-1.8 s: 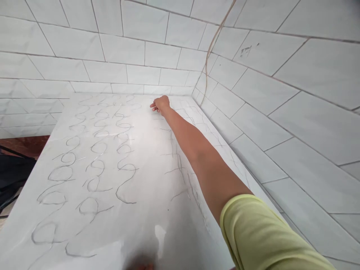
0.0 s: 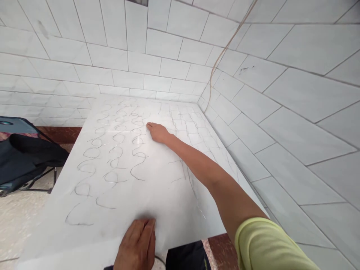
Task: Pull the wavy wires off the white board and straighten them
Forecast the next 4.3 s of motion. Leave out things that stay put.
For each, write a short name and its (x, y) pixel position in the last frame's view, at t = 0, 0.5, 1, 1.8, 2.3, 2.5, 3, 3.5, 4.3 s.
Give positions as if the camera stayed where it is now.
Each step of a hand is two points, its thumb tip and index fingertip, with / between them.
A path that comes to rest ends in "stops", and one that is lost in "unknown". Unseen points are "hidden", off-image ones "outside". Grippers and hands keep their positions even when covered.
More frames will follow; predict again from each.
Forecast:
thin wavy silver wire: (147, 129) (148, 159) (154, 184) (164, 215) (163, 218) (168, 214) (168, 220) (165, 228) (165, 254)
thin wavy silver wire: hidden hidden (149, 166) (152, 188) stops
dark wavy wire: (138, 166) (138, 166) (138, 176) (140, 189) stops
left hand: (149, 232)/(156, 222) (152, 231)/(155, 223) (153, 232)/(156, 223) (154, 233)/(156, 222) (157, 234)/(159, 219) (164, 242)/(172, 224) (166, 256)/(173, 234) outside/(176, 245) (155, 257)/(157, 248)
right hand: (153, 132)/(146, 125) (157, 165)/(146, 156) (162, 194)/(152, 181) (172, 226)/(163, 211) (174, 235)/(169, 233) (176, 240)/(170, 234) (179, 252)/(174, 244) (175, 257)/(169, 249) outside

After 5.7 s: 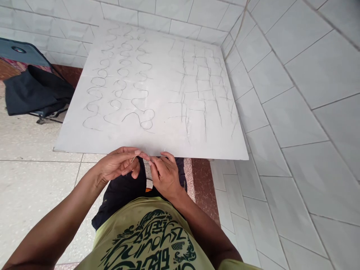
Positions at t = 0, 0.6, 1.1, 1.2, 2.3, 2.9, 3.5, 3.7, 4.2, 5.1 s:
left hand: (141, 152)/(149, 158) (145, 162)/(146, 170) (139, 166)/(143, 172) (139, 168)/(143, 172) (143, 161)/(137, 166) (143, 168)/(137, 148) (133, 168)/(140, 154) (140, 165)/(143, 147) (132, 158)/(139, 146) (127, 152)/(134, 142)
right hand: (152, 163)/(146, 160) (150, 160)/(146, 163) (157, 153)/(153, 155) (157, 153)/(153, 156) (151, 157)/(150, 163) (155, 154)/(153, 159) (157, 151)/(156, 159) (150, 154)/(150, 158) (148, 166)/(147, 162) (152, 166)/(140, 167)

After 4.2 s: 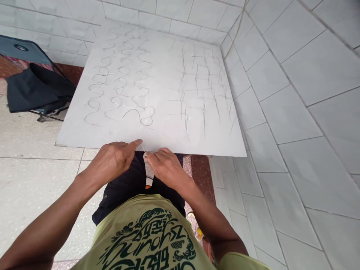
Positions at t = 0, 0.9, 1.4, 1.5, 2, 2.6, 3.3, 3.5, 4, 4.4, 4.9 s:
thin wavy silver wire: (143, 151) (142, 151) (142, 152) (141, 153) (140, 152) (142, 149) (147, 138) (150, 139) (162, 141) (160, 146) (157, 150)
left hand: (132, 152)/(140, 141) (128, 146)/(134, 137) unknown
right hand: (148, 160)/(147, 157) (151, 159)/(140, 161) (153, 159)/(142, 169) (155, 160)/(142, 171) (145, 173)/(142, 174) (148, 167)/(144, 167) (163, 155)/(160, 157) (163, 157)/(160, 159) (167, 159)/(165, 161) (167, 166)/(164, 168) (163, 167)/(159, 171)

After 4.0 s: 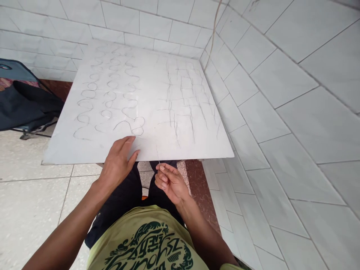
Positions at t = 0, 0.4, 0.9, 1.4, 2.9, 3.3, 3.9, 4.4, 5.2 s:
thin wavy silver wire: (154, 150) (153, 156) (150, 160) (148, 167) (153, 68) (154, 70) hidden hidden hidden
thin wavy silver wire: (139, 125) (139, 125) (139, 125) (139, 125) (139, 125) (139, 125) (139, 125) (140, 130) (141, 135)
left hand: (138, 152)/(137, 138) (133, 151)/(142, 146) (143, 155)/(150, 144) (141, 156)/(146, 151) unknown
right hand: (161, 167)/(159, 169) (161, 175)/(159, 177) (157, 176)/(154, 180) (154, 178)/(151, 180) (149, 57)/(151, 61) (152, 63)/(155, 67) (142, 112)/(144, 110) (147, 121)/(147, 123) (148, 124)/(147, 125)

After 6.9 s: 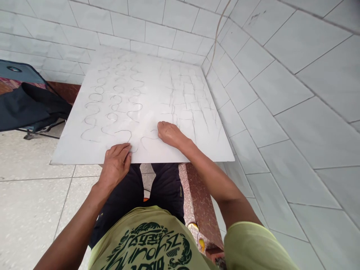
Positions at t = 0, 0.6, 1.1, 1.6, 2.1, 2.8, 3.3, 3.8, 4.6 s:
thin wavy silver wire: (148, 139) (149, 140) (150, 159) (150, 163) (143, 167) stops
left hand: (131, 154)/(134, 148) (131, 155)/(135, 148) (145, 164)/(150, 172) (147, 164)/(151, 170) (140, 168)/(144, 173) (143, 173)/(147, 182) (141, 168)/(138, 187) (141, 166)/(140, 183) (138, 178)/(146, 184)
right hand: (162, 131)/(159, 131) (158, 130)/(157, 134) (165, 151)/(161, 153) (160, 161)/(152, 158) (151, 169)/(147, 171) (147, 168)/(142, 167) (147, 170)/(141, 169) (148, 167)/(142, 165) (152, 164)/(145, 161)

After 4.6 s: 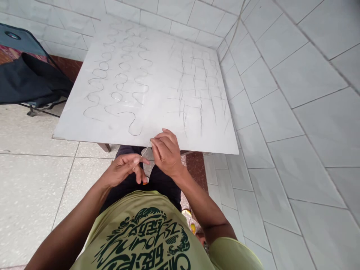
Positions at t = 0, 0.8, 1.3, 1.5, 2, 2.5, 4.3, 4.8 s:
thin wavy silver wire: (146, 149) (144, 149) (142, 149) (141, 149) (138, 148) (136, 152) (139, 149) (139, 148)
left hand: (139, 158)/(147, 165) (140, 151)/(142, 154) (133, 146)/(137, 144) unknown
right hand: (154, 145)/(148, 142) (155, 161)/(147, 156) (154, 158)/(154, 157) (156, 158)/(148, 157) (154, 155)/(150, 157) (151, 162)/(145, 160) (152, 164)/(144, 161) (152, 162)/(147, 158)

